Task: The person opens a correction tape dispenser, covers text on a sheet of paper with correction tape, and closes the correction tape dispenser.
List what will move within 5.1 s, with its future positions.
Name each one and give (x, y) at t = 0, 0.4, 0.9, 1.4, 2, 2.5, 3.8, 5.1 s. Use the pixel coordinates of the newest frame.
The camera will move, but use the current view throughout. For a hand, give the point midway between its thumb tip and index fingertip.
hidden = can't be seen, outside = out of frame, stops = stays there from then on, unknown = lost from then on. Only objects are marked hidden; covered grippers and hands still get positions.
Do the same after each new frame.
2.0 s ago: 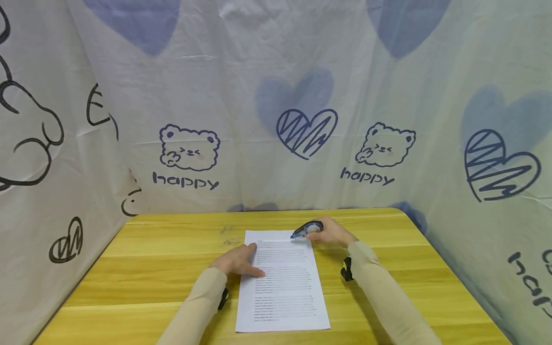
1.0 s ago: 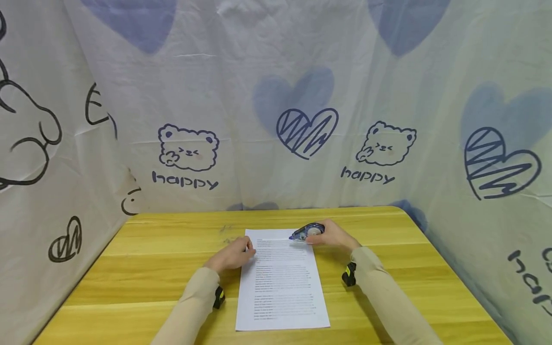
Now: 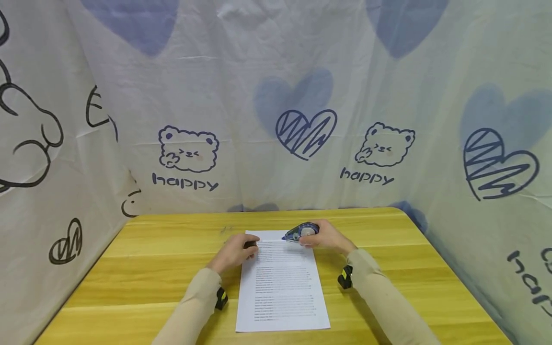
blue correction tape dispenser: (301, 232) (297, 235) (297, 235) (296, 234) (294, 234) (292, 234) (288, 240) (313, 238)
small dark dispenser cap: (251, 244) (255, 241) (261, 239) (267, 237) (271, 237) (273, 237) (273, 238) (301, 233)
left hand: (258, 241) (263, 239) (268, 237) (275, 235) (277, 234) (277, 234) (275, 234) (267, 237)

